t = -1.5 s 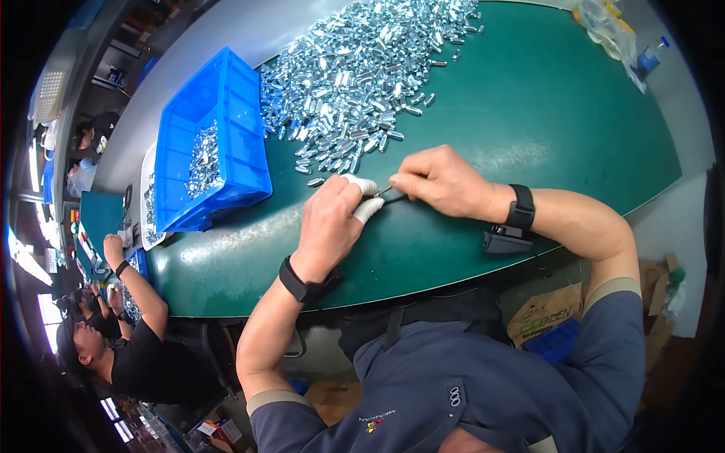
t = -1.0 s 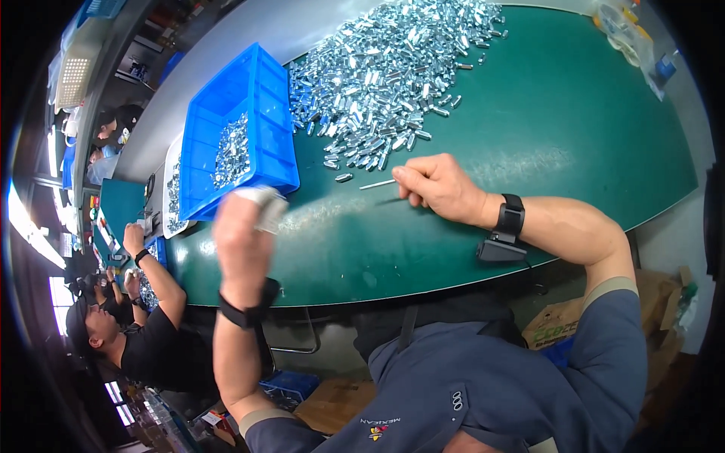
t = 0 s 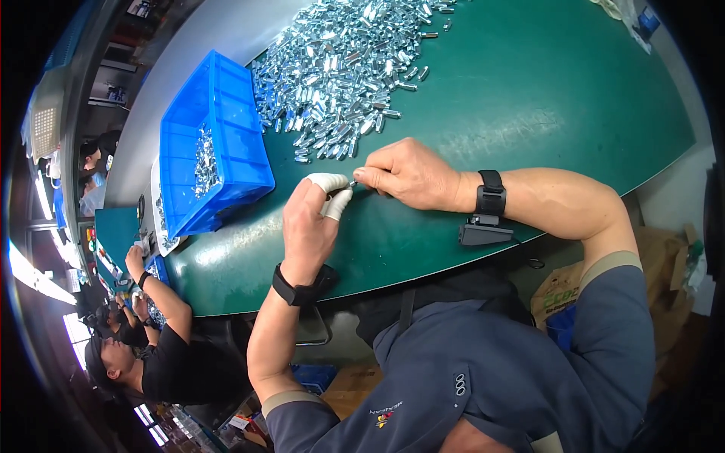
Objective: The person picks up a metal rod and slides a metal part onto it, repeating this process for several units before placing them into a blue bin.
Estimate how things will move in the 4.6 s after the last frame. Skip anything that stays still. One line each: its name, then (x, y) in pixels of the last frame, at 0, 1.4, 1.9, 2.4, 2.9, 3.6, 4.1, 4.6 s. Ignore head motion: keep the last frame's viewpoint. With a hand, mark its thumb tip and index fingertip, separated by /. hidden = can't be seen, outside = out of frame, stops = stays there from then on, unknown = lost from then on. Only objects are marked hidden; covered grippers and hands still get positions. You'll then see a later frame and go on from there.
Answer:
thin metal rod: (353, 182) (345, 173) (351, 180) (350, 162) (345, 168) (353, 167) (360, 147) (359, 155)
small silver metal part: hidden (321, 184) (343, 184) hidden hidden hidden hidden hidden
small silver metal part: hidden (302, 167) (302, 167) (302, 167) (317, 170) (339, 173) (252, 171) hidden
left hand: (345, 191)/(339, 181) (330, 188)/(325, 177) (341, 194)/(339, 181) (284, 177)/(281, 158) (315, 170)/(313, 160) (331, 177)/(327, 167) (250, 183)/(241, 172) (312, 149)/(303, 139)
right hand: (360, 171)/(375, 179) (359, 159)/(374, 173) (358, 172)/(374, 186) (364, 143)/(373, 168) (362, 150)/(374, 171) (361, 159)/(377, 180) (371, 139)/(380, 168) (373, 140)/(384, 165)

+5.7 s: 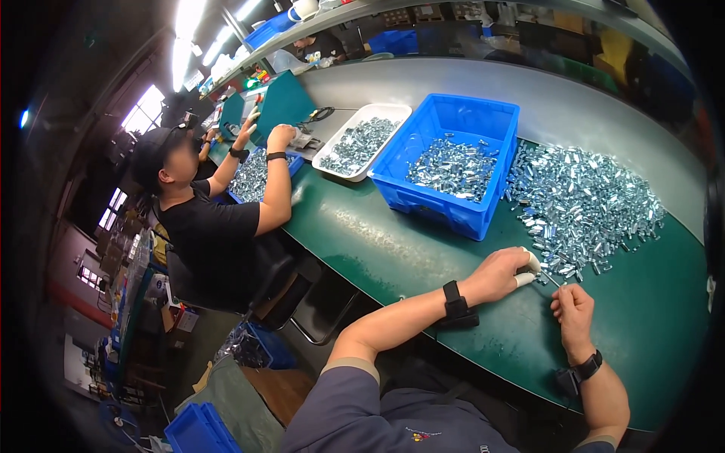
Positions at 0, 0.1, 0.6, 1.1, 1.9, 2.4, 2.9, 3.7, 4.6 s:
thin metal rod: (553, 282) (550, 284) (547, 288) (535, 308) (543, 276) (536, 285) (541, 282) (544, 277) (532, 289)
small silver metal part: (540, 275) (537, 275) (534, 278) (531, 302) hidden hidden hidden hidden hidden
left hand: (531, 279)/(534, 271) (531, 277)/(534, 269) (529, 284)/(535, 275) (528, 305)/(535, 297) (507, 259)/(516, 246) (519, 282)/(527, 274) (512, 272)/(521, 265) (503, 273)/(518, 260) (513, 286)/(529, 271)
right hand: (561, 286)/(553, 298) (563, 289)/(555, 302) (560, 293)/(552, 306) (544, 305)/(538, 321) (560, 281)/(545, 296) (547, 287)/(539, 300) (559, 283)/(543, 301) (558, 279)/(544, 296) (543, 291)/(537, 303)

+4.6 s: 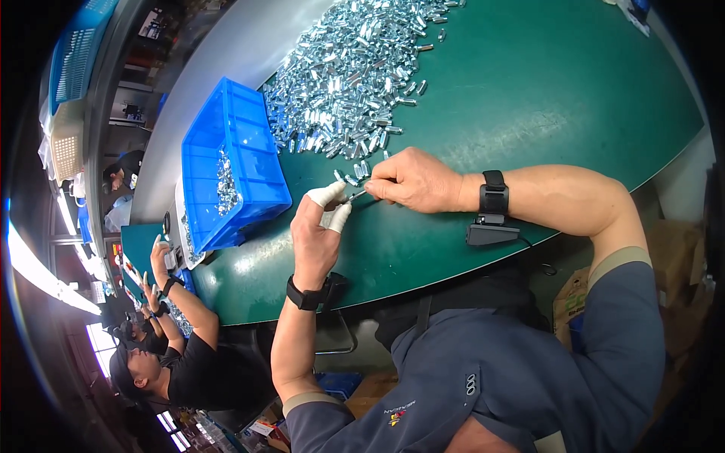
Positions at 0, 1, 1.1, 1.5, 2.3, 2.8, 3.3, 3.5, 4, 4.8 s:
thin metal rod: (359, 194) (352, 176) (354, 179) (359, 187) (360, 162) (353, 181) (360, 189) (359, 186) (357, 179) (355, 185)
small silver metal part: hidden (333, 184) (334, 189) (346, 192) hidden hidden hidden hidden hidden hidden
small silver metal part: hidden hidden hidden hidden hidden (339, 191) (348, 196) (353, 198) hidden hidden
left hand: (347, 206)/(342, 184) (333, 192)/(335, 173) (334, 194)/(333, 180) (351, 200)/(346, 188) (281, 191)/(270, 177) (342, 203)/(338, 187) (348, 205)/(346, 188) (356, 206)/(356, 191) (220, 194)/(213, 178) (331, 189)/(329, 177)
right hand: (369, 185)/(385, 193) (364, 160)/(378, 185) (366, 165)/(382, 185) (365, 177)/(383, 193) (373, 145)/(383, 175) (366, 168)/(380, 187) (366, 179)/(384, 192) (364, 186)/(383, 200) (369, 161)/(384, 189) (365, 171)/(382, 193)

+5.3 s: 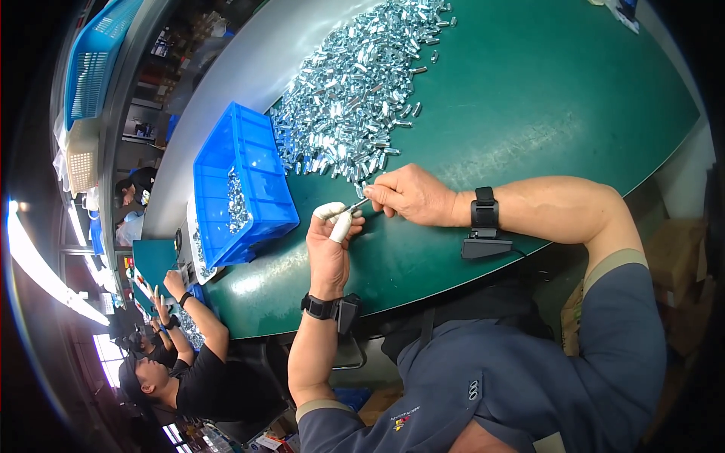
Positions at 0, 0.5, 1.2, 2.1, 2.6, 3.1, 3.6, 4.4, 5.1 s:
small silver metal part: (348, 212) (289, 219) hidden hidden hidden hidden hidden hidden hidden
small silver metal part: hidden hidden hidden (307, 182) (307, 182) (307, 182) (320, 189) (354, 210) hidden
left hand: (346, 215)/(341, 205) (286, 227)/(279, 218) (327, 193)/(322, 185) (350, 220)/(344, 211) (352, 221)/(346, 210) (267, 203)/(256, 188) (322, 195)/(315, 182) (348, 208)/(344, 200) (294, 197)/(290, 178)

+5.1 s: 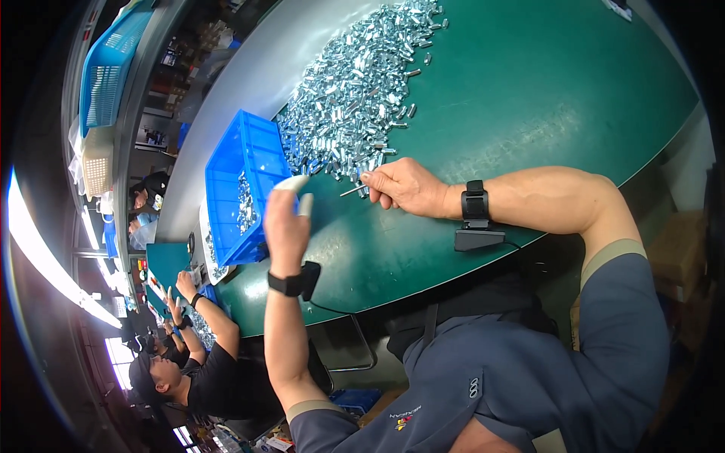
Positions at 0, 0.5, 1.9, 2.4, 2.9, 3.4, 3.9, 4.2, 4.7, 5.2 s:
thin metal rod: (353, 190) (351, 191) (353, 209) (364, 236) (355, 206) (361, 214) (360, 161) (355, 168) (358, 189) (367, 199)
small silver metal part: hidden (336, 199) (256, 213) hidden hidden hidden hidden hidden hidden hidden
small silver metal part: hidden hidden hidden (366, 184) (366, 184) (366, 184) (366, 184) (366, 184) (345, 197) (360, 201)
left hand: (301, 196)/(297, 178) (340, 205)/(336, 196) (261, 218)/(256, 211) (360, 201)/(355, 187) (340, 222)/(334, 206) (354, 222)/(348, 205) (249, 215)/(239, 203) (345, 198)/(339, 189) (348, 203)/(341, 195) (362, 208)/(357, 198)
right hand: (363, 174)/(380, 200) (363, 179)/(379, 201) (364, 202)/(380, 213) (376, 230)/(386, 227) (369, 200)/(380, 205) (365, 206)/(381, 218) (375, 150)/(383, 179) (373, 152)/(380, 182) (369, 174)/(384, 195) (367, 188)/(378, 197)

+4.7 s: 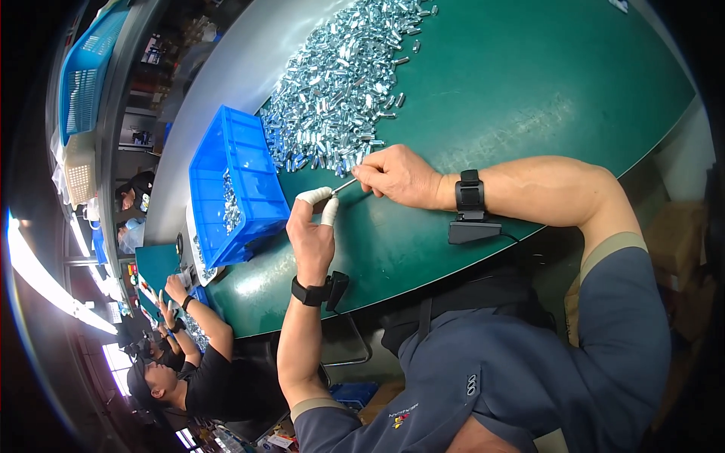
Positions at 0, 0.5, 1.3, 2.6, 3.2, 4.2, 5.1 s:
thin metal rod: (344, 186) (354, 196) (340, 174) hidden (399, 114) (382, 203) (392, 216)
small silver metal part: (331, 195) (346, 199) hidden hidden hidden hidden hidden
small silver metal part: hidden hidden hidden hidden hidden (370, 208) (382, 220)
left hand: (335, 200)/(327, 192) (349, 205)/(343, 195) (300, 202)/(287, 184) (366, 203)/(359, 183) (372, 200)/(367, 182) (363, 217)/(360, 207) (376, 224)/(374, 215)
right hand: (355, 170)/(371, 190) (353, 185)/(366, 193) (355, 167)/(362, 176) (380, 101)/(380, 98) (410, 117)/(414, 114) (397, 194)/(395, 192) (398, 214)/(402, 213)

